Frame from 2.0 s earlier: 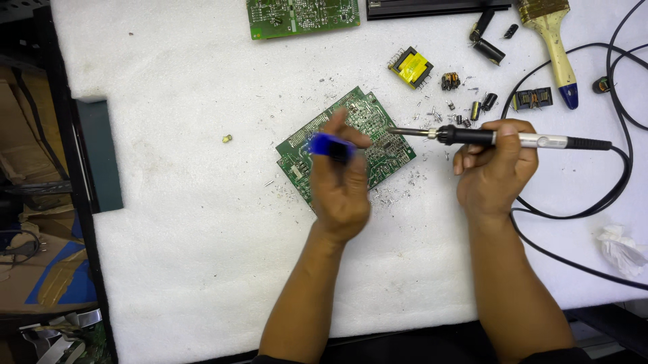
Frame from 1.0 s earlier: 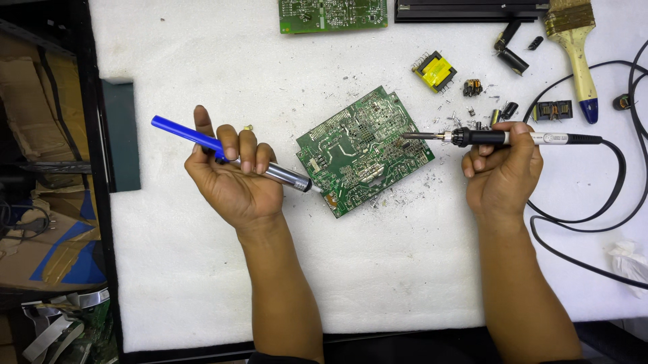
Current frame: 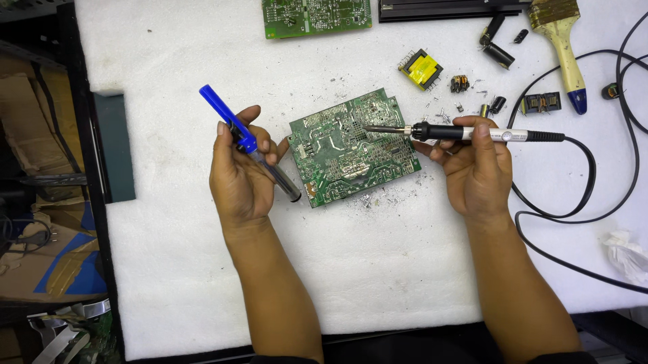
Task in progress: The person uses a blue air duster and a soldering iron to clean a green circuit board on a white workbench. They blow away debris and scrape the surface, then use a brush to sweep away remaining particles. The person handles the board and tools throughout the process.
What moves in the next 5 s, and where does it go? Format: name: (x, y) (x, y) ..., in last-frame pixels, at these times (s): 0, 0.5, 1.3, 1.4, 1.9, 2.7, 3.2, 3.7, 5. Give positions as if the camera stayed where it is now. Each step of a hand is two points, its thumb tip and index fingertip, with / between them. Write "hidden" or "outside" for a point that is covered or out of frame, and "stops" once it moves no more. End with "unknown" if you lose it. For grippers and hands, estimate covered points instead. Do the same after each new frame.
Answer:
blue and silver desoldering pump: (250, 146) (265, 139) (237, 148) (241, 147) (281, 144) (291, 143) (299, 144) (321, 136) (277, 148)
soldering iron: (466, 132) (476, 133) (475, 152) (465, 162) (455, 170) (442, 200) (448, 181) (510, 149) (508, 137)
green circuit board with notched corners: (353, 148) (359, 144) (370, 141) stops
left hand: (222, 128)/(256, 109) (238, 119)/(272, 109) (201, 138)/(230, 107) (209, 137)/(234, 107) (258, 132)/(278, 109) (274, 133)/(294, 112) (288, 134)/(309, 111) (337, 147)/(338, 114) (261, 145)/(255, 109)
right hand: (483, 125)/(456, 122) (495, 123)/(471, 126) (478, 140)/(462, 146) (458, 151)/(447, 159) (443, 159)/(436, 167) (420, 188)/(418, 191) (432, 169)/(426, 176) (513, 130)/(500, 140) (510, 118)/(490, 130)

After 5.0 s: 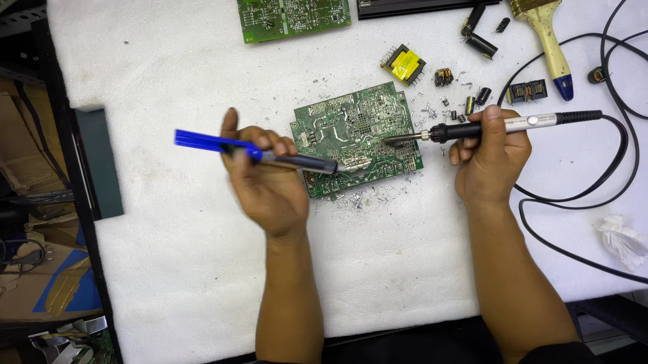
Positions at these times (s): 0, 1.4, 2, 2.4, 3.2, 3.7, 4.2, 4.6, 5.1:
blue and silver desoldering pump: (258, 155) (290, 143) (293, 143) (294, 143) (267, 151) (231, 164) (189, 157) (316, 137) (366, 139)
soldering iron: (493, 127) (475, 157) (463, 176) (464, 177) (510, 123) (495, 125) (493, 124) (498, 128) (447, 159)
left hand: (240, 152)/(233, 116) (294, 137)/(272, 111) (298, 138)/(277, 111) (300, 137)/(277, 110) (247, 151)/(252, 112) (194, 151)/(199, 121) (186, 153)/(151, 143) (322, 129)/(334, 114) (367, 138)/(364, 103)
right hand: (494, 108)/(476, 121) (460, 140)/(450, 149) (441, 161)/(432, 169) (442, 163)/(430, 170) (526, 101)/(499, 117) (505, 104)/(485, 120) (508, 103)/(483, 118) (518, 129)/(493, 102) (395, 159)/(416, 143)

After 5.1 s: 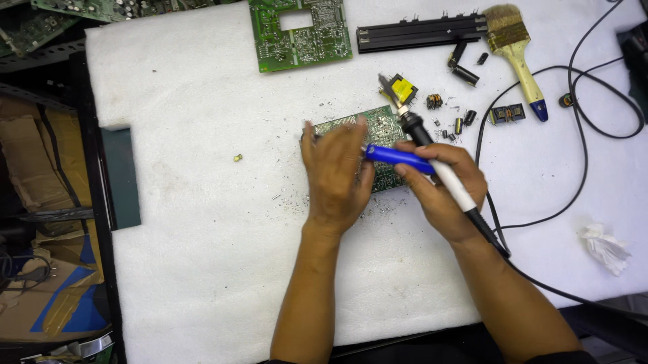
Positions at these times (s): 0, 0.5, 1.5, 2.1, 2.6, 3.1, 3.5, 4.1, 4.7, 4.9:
blue and silver desoldering pump: (370, 152) (404, 111) (374, 163) (370, 171) (364, 187) (376, 178) (235, 172) (242, 166) (246, 172) (245, 171)
soldering iron: (440, 168) (493, 152) (456, 174) (464, 175) (465, 181) (464, 163) (480, 157) (469, 147) stops
left hand: (370, 152)/(368, 120) (223, 152)/(197, 139) (380, 175)/(364, 139) (385, 182)/(373, 162) (371, 156)/(355, 178) (391, 161)/(366, 174) (206, 161)/(219, 157) (212, 155)/(232, 142) (228, 153)/(237, 146) (225, 154)/(238, 145)
right hand: (395, 169)/(413, 154) (454, 127)/(466, 136) (410, 164)/(420, 161) (419, 184)/(429, 165) (419, 196)/(425, 170) (413, 181)/(431, 149) (463, 150)/(458, 134) (465, 133)/(446, 121) (464, 133)/(452, 123) (457, 135)/(447, 126)

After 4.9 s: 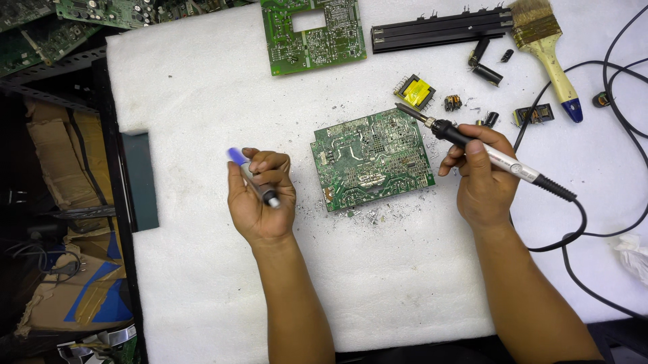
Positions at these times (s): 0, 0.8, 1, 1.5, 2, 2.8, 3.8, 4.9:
blue and silver desoldering pump: (253, 178) (241, 152) (260, 147) (256, 156) (252, 158) (257, 154) stops
soldering iron: (485, 152) (478, 140) (479, 139) (489, 143) (460, 166) (432, 193) (512, 141) (483, 139)
left hand: (233, 161)/(245, 152) (223, 153)/(248, 134) (245, 146)/(274, 134) (237, 154)/(273, 139) (234, 160)/(272, 142) (241, 151)/(276, 139) stops
right hand: (471, 140)/(461, 130) (463, 133)/(455, 121) (462, 133)/(453, 121) (474, 133)/(460, 130) (439, 158)/(425, 159) (406, 192)/(411, 185) (497, 131)/(494, 136) (470, 129)/(467, 132)

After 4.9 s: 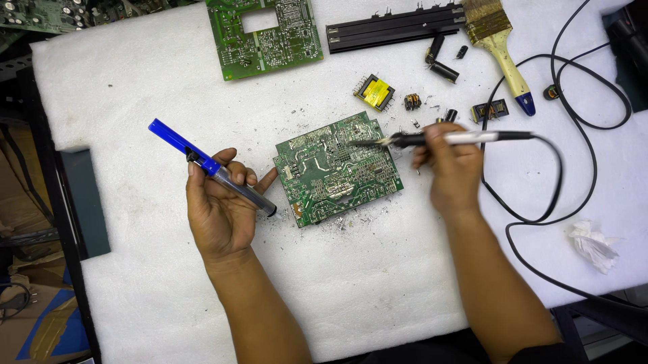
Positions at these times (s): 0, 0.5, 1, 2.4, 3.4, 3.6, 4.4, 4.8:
soldering iron: (443, 139) (457, 130) (454, 132) (480, 124) (498, 125) (480, 128) (493, 124) (482, 123)
right hand: (431, 128)/(428, 132) (448, 118)/(442, 120) (443, 122)/(438, 121) (471, 112)/(464, 115) (493, 110)/(485, 116) (468, 118)/(462, 123) (483, 108)/(477, 115) (475, 108)/(470, 115)

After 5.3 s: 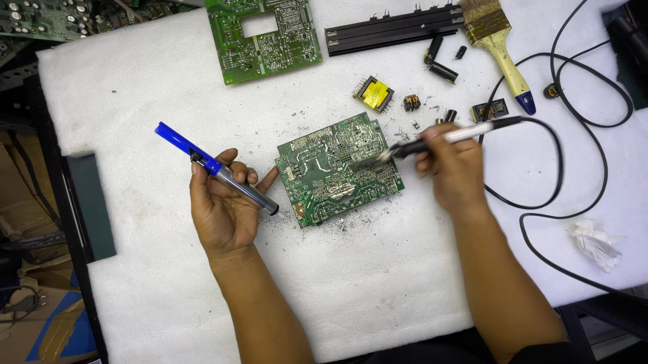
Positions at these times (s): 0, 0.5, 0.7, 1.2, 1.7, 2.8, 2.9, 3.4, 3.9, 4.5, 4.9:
blue and silver desoldering pump: (217, 169) (216, 168) (217, 168) (213, 168) (208, 171) (205, 173) (206, 174) (197, 174) (184, 179) (192, 176) (197, 175)
soldering iron: (435, 142) (417, 150) (467, 127) (489, 104) (421, 47) (419, 68) stops
paintbrush with blue-tipped handle: (499, 52) (499, 52) (499, 52) (499, 52) (499, 52) (503, 52) (503, 52) (522, 45) (342, 179) (406, 159) (347, 165)
left hand: (193, 167)/(232, 154) (192, 166)/(232, 153) (193, 165)/(232, 152) (189, 165)/(228, 151) (186, 165)/(221, 154) (182, 168)/(216, 156) (182, 168)/(217, 156) (171, 171)/(204, 156) (157, 176)/(189, 159) (166, 174)/(199, 157) (171, 172)/(205, 155)
right hand: (429, 130)/(426, 135) (404, 142)/(403, 146) (461, 112)/(454, 118) (503, 93)/(479, 96) (445, 35)/(414, 44) (507, 79)/(524, 73) (508, 78)/(524, 76) (540, 74)/(558, 52) (372, 150)/(375, 142) (443, 129)/(450, 109) (382, 153)/(386, 135)

